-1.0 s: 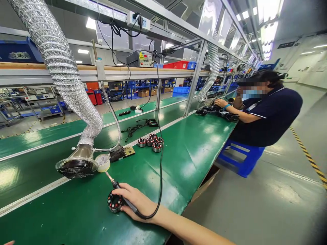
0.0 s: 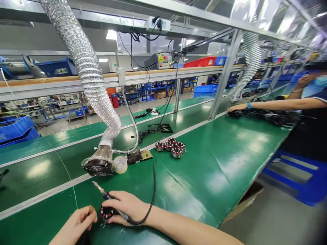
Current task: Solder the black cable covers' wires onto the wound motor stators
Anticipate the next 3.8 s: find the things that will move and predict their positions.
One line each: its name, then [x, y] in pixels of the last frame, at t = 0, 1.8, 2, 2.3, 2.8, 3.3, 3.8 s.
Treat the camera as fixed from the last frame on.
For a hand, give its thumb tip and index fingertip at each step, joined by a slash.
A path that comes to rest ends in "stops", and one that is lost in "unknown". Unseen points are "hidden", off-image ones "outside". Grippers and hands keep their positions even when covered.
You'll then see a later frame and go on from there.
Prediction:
wound motor stator: [108, 212] [100, 207] stops
black round cover with cable: [84, 240] [84, 240] [84, 240] [84, 240] [84, 240] [84, 240] outside
thin solder wire: [69, 177] [68, 191] [64, 193] [71, 186] [68, 187] [63, 189] [67, 173]
left hand: [101, 212]/[93, 225] [91, 204]/[93, 210] [91, 209]/[89, 220] [94, 211]/[94, 224] [93, 203]/[91, 214] [75, 207]/[77, 222] outside
right hand: [107, 228]/[103, 206] [94, 225]/[96, 199] [94, 224]/[97, 198] [96, 222]/[96, 199] [95, 224]/[96, 199] [97, 219]/[95, 201] [99, 218]/[96, 201]

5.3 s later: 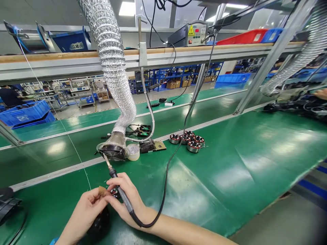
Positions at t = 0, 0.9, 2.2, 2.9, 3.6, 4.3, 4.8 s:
soldering iron: [119, 187] [124, 186] [128, 184] [121, 183] [109, 181] [124, 179] [129, 180]
wound motor stator: [115, 193] [115, 186] [112, 191] stops
black round cover with cable: [101, 220] [98, 224] [92, 217] [92, 218] [91, 221] [89, 219] [91, 218]
thin solder wire: [72, 143] [68, 150] [59, 147] [60, 148] [63, 147] stops
left hand: [112, 195]/[111, 201] [112, 190]/[109, 201] [102, 182]/[97, 190] [102, 181]/[97, 190] [106, 184]/[103, 192] stops
right hand: [109, 198]/[107, 184] [116, 190]/[111, 183] [117, 181]/[114, 185] [112, 182]/[106, 182] [108, 184]/[96, 179] [114, 177]/[110, 178] [117, 178]/[114, 184]

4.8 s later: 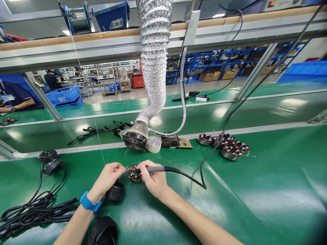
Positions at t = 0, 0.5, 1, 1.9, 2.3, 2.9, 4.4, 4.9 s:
soldering iron: [152, 169] [153, 168] [155, 166] [146, 169] [136, 168] [132, 168] [136, 173] [137, 172]
right hand: [141, 164]/[137, 169] [141, 164]/[137, 169] [144, 162]/[139, 168] [137, 164]/[132, 162] [132, 168]/[124, 160] [131, 169]/[122, 161] [132, 176]/[125, 167] [133, 174]/[128, 167]

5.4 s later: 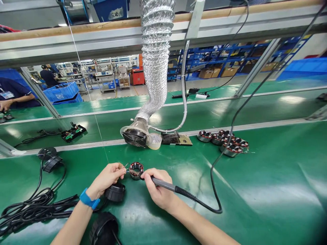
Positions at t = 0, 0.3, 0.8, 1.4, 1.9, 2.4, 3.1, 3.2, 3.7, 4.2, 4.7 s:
soldering iron: [157, 182] [153, 185] [153, 185] [156, 184] [137, 170] stops
left hand: [130, 168]/[124, 175] [130, 168]/[124, 174] [130, 168]/[124, 174] [130, 168]/[124, 173] [130, 167]/[123, 174] [126, 174]/[123, 176] [130, 172]/[126, 179] [130, 173]/[126, 177] [132, 172]/[128, 178] [125, 172]/[121, 175] [129, 167]/[125, 175]
right hand: [146, 173]/[142, 179] [142, 177]/[138, 182] [143, 177]/[139, 181] [145, 175]/[140, 178] [132, 179]/[128, 163] [135, 180]/[130, 166] stops

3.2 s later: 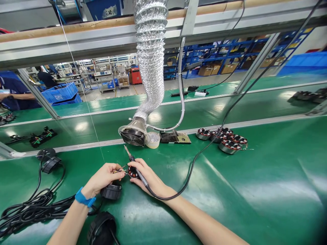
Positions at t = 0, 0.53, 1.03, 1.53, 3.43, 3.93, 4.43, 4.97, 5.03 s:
soldering iron: [136, 169] [136, 170] [137, 170] [136, 170] [241, 149] [225, 147] [197, 176] [167, 182] [167, 180]
wound motor stator: [133, 171] [133, 172] [133, 172] [132, 172] hidden [106, 149] stops
wound motor stator: [228, 146] [228, 146] [228, 146] [228, 146] hidden hidden [192, 176] [160, 185] [160, 184]
black round cover with cable: [111, 191] [112, 192] [110, 191] [111, 191] hidden hidden [93, 162] stops
thin solder wire: [94, 127] [96, 127] [91, 128] [94, 127] hidden hidden hidden [112, 129] [111, 128]
right hand: [132, 180]/[128, 165] [133, 179]/[128, 165] [133, 180]/[128, 164] [132, 180]/[127, 165] [241, 153]/[230, 146] [229, 147]/[222, 140] [193, 181]/[186, 177] [154, 190]/[157, 177] [154, 188]/[157, 176]

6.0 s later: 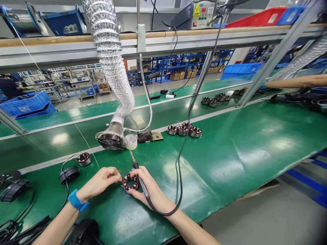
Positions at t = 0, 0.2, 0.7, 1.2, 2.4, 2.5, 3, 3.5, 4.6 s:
soldering iron: [140, 179] [140, 178] [137, 179] [135, 181] [121, 182] [117, 179] [117, 177] [112, 183] [114, 183]
wound motor stator: [130, 182] [130, 182] [128, 185] [128, 188] [115, 189] [112, 192] [114, 187] [109, 191] [109, 195]
black round cover with cable: [85, 233] [85, 233] hidden hidden [88, 210] [87, 211] [94, 207] [89, 211] [85, 221]
thin solder wire: [85, 140] [96, 131] hidden hidden [57, 147] [69, 145] [74, 149] [58, 141] [68, 142]
left hand: [123, 177]/[121, 183] [125, 180]/[122, 188] [123, 174]/[117, 184] [120, 182]/[113, 189] [104, 187]/[101, 198] [104, 190]/[102, 198] [106, 186]/[106, 187] [105, 183]/[102, 185] [105, 184]/[103, 193]
right hand: [132, 190]/[130, 177] [132, 191]/[130, 178] [127, 198]/[128, 179] [124, 203]/[127, 182] [112, 198]/[110, 182] [108, 189]/[106, 179] [107, 185]/[105, 175] [100, 192]/[98, 179] [110, 184]/[102, 182]

